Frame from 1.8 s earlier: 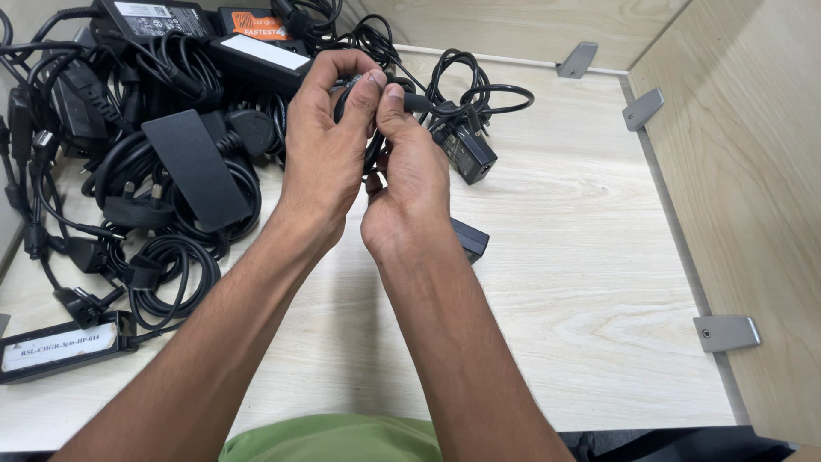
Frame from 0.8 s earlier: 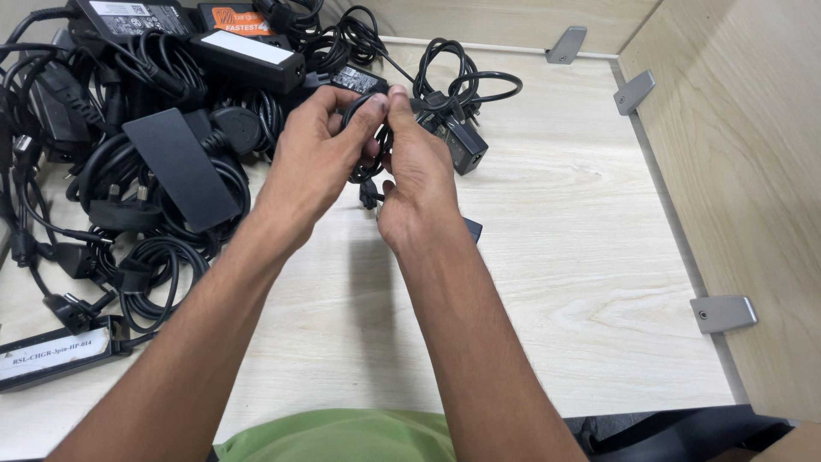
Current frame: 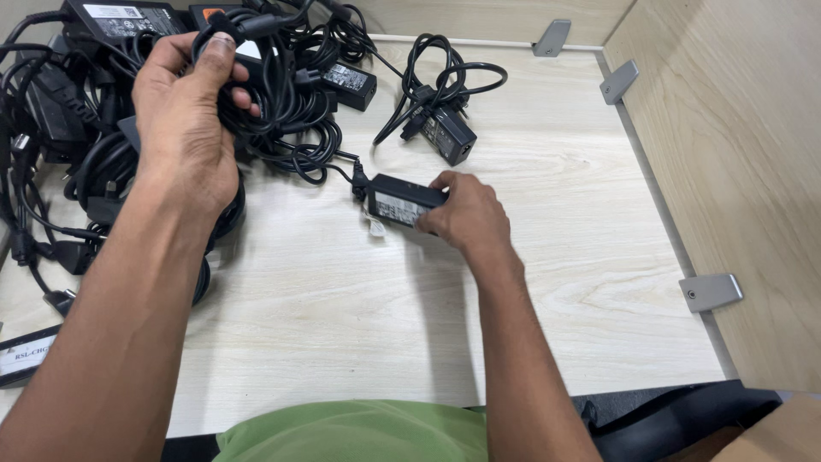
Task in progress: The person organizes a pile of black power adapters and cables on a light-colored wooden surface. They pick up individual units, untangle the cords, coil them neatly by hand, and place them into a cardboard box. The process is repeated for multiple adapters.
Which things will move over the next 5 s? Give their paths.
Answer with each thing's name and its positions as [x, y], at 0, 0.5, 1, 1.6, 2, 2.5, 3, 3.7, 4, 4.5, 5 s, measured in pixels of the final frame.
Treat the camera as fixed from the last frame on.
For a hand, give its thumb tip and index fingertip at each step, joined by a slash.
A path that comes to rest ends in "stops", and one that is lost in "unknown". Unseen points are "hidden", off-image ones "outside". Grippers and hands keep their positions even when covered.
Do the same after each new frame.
black power adapter with coiled cable and white tag: [403, 204] [469, 97] [447, 72] [363, 101] [305, 124] [320, 237] [537, 386] outside outside outside outside
left hand: [226, 43]/[223, 45] [308, 100]/[305, 116] [264, 99]/[246, 114] [277, 94]/[320, 134] [216, 70]/[319, 86] [317, 136]/[337, 147] [632, 319]/[646, 337] outside outside outside outside
right hand: [419, 231]/[429, 198] [494, 73]/[478, 64] [472, 61]/[446, 45] [359, 105]/[354, 38] [331, 162]/[275, 68] [423, 194]/[434, 168] [711, 373]/[708, 336] outside outside outside outside

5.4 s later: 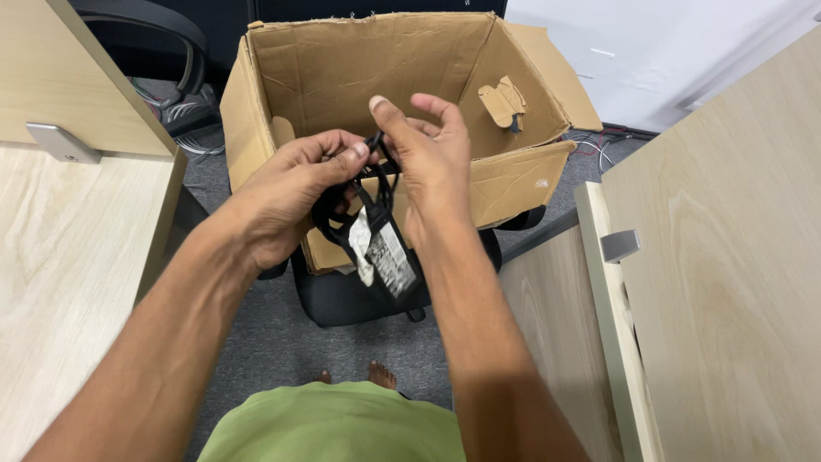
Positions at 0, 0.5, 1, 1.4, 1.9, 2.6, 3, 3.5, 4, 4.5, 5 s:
black power adapter with coiled cable and white tag: [382, 250] [328, 139] [354, 174] [316, 137] [386, 119] [395, 65] [375, 107] [429, 215] [485, 251] [489, 241] [405, 231]
left hand: [364, 150]/[371, 161] [313, 75]/[318, 82] [348, 89]/[289, 80] [262, 58]/[264, 62] [296, 22]/[304, 9] [308, 37]/[329, 35] [343, 111]/[359, 118] [425, 206]/[429, 218] [445, 243]/[443, 242] [438, 227]/[439, 231] [414, 184]/[408, 189]
right hand: [376, 101]/[409, 101] [326, 137]/[341, 115] [356, 131]/[360, 142] [308, 168]/[317, 159] [373, 117]/[394, 79] [419, 56]/[412, 54] [394, 99]/[406, 83] [443, 210]/[447, 186] [502, 244]/[502, 232] [498, 244]/[514, 233] [433, 188]/[437, 184]

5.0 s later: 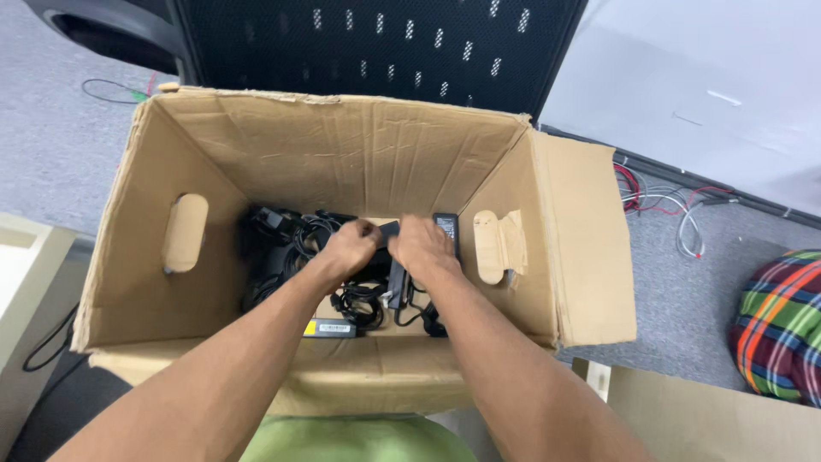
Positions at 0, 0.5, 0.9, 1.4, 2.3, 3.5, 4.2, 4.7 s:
left hand: [378, 230]/[374, 231] outside outside outside outside outside outside outside
right hand: [397, 241]/[405, 232] [12, 172]/[12, 157] outside outside outside outside outside outside

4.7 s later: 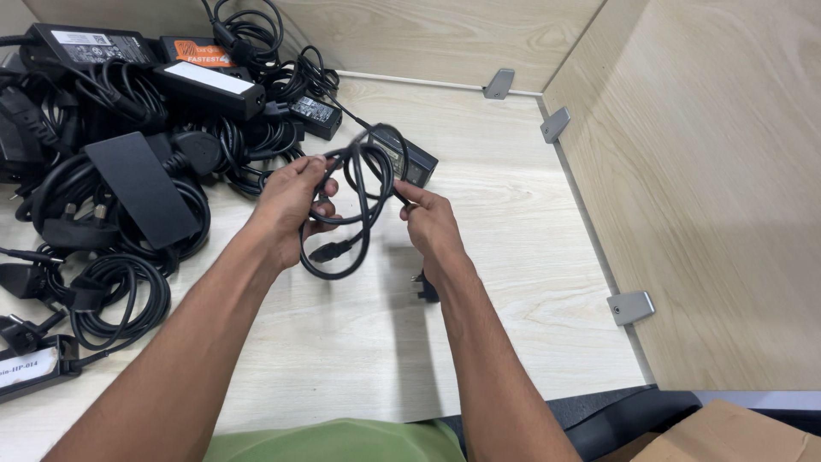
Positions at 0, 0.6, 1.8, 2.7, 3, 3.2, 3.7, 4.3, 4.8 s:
black power cord with three-pin plug: [357, 205] [338, 201] [362, 203] [348, 188] [376, 155] [387, 154] [357, 152] [340, 168] [341, 167]
left hand: [321, 162]/[339, 174] [335, 152]/[327, 150] [327, 119]/[343, 153] [188, 144]/[196, 135] [224, 145]/[241, 91] [278, 99]/[294, 80] [341, 107]/[336, 130] [271, 93]/[303, 122] [284, 131]/[302, 154]
right hand: [412, 220]/[391, 193] [366, 206]/[368, 179] [403, 187]/[390, 194] [426, 170]/[402, 167] [448, 129]/[418, 123] [451, 119]/[418, 115] [405, 130]/[386, 133] [365, 164]/[384, 141] [380, 158]/[390, 144]

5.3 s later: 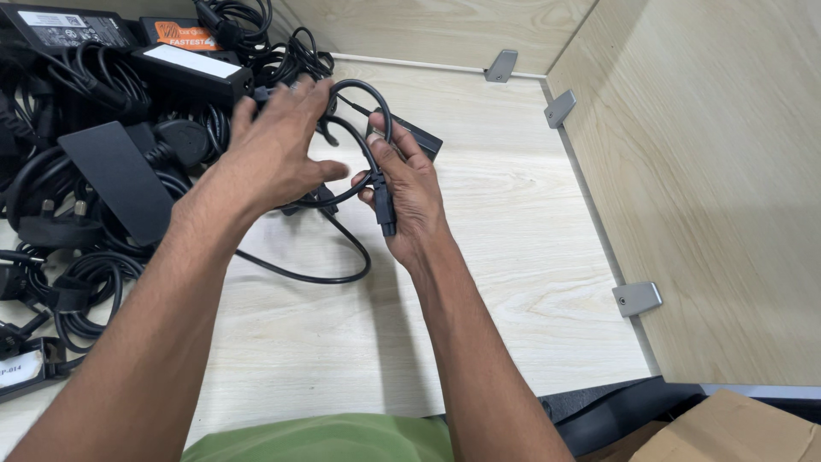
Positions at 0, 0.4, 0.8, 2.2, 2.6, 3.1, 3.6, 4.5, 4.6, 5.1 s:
black power cord with three-pin plug: [346, 173] [331, 183] [332, 197] [347, 173] [351, 162] [349, 186] [355, 197] [352, 196] [353, 203] [380, 204]
left hand: [345, 163]/[312, 85] [341, 126]/[307, 133] [328, 150]/[313, 144] [294, 156]/[268, 125] [304, 134]/[303, 112] [292, 132]/[297, 116] [359, 140]/[373, 116] [356, 139]/[373, 124] [353, 138]/[360, 123] [202, 57]/[258, 105]
right hand: [372, 137]/[368, 124] [374, 149]/[362, 130] [383, 154]/[381, 145] [413, 126]/[405, 114] [434, 145]/[426, 139] [436, 149]/[406, 149] [373, 139]/[377, 136] [357, 150]/[364, 132] [347, 177]/[366, 143] [444, 126]/[437, 138]

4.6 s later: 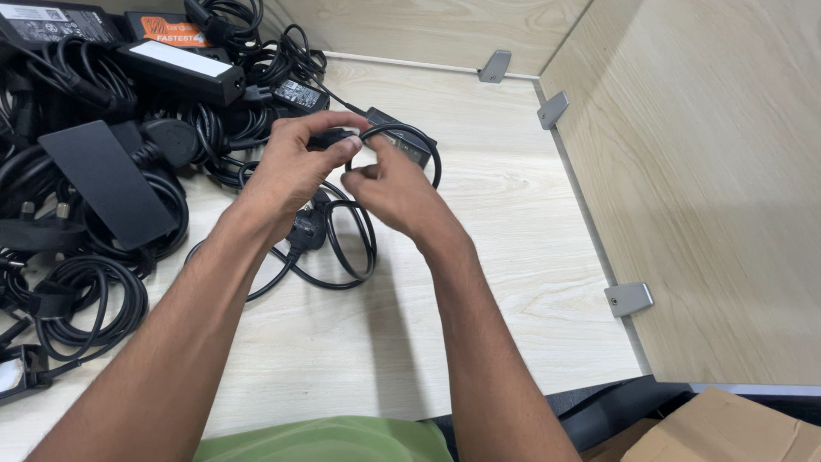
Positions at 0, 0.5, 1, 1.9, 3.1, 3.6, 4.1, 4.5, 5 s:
black power cord with three-pin plug: [353, 205] [380, 206] [381, 245] [419, 254] [356, 218] [334, 184] [338, 199] [316, 207] [284, 203]
left hand: [354, 140]/[361, 124] [203, 56]/[258, 105] [318, 90]/[352, 148] [335, 254]/[342, 248] [329, 44]/[382, 67] [272, 18]/[291, 5] [343, 78]/outside [320, 96]/[299, 37] [273, 111]/[262, 101]
right hand: [347, 179]/[367, 145] [445, 129]/[438, 141] [339, 231]/[365, 203] [369, 196]/[370, 200] [399, 117]/[383, 139] [343, 184]/[350, 159] [340, 195]/[329, 158] [346, 158]/[365, 109] [283, 211]/[287, 168]

